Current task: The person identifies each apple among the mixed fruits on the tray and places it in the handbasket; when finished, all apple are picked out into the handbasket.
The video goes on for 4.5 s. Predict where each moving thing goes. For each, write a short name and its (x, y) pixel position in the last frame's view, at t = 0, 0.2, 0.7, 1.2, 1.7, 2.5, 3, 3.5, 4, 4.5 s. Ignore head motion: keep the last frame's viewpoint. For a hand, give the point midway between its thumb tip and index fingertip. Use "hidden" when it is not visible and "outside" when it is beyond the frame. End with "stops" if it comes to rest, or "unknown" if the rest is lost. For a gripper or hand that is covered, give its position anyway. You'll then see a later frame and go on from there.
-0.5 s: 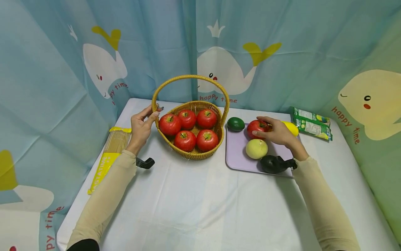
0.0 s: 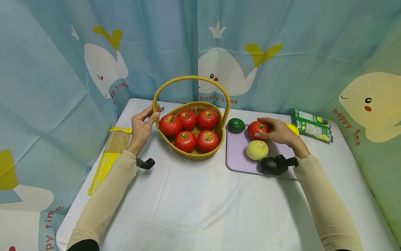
red apple: (258, 130) (258, 130) (258, 130) (258, 125) (259, 124) (251, 123) (245, 127) (235, 135) (228, 134) (215, 131)
right hand: (264, 127) (264, 128) (263, 129) (266, 124) (267, 122) (260, 121) (253, 126) (244, 133) (237, 133) (223, 130)

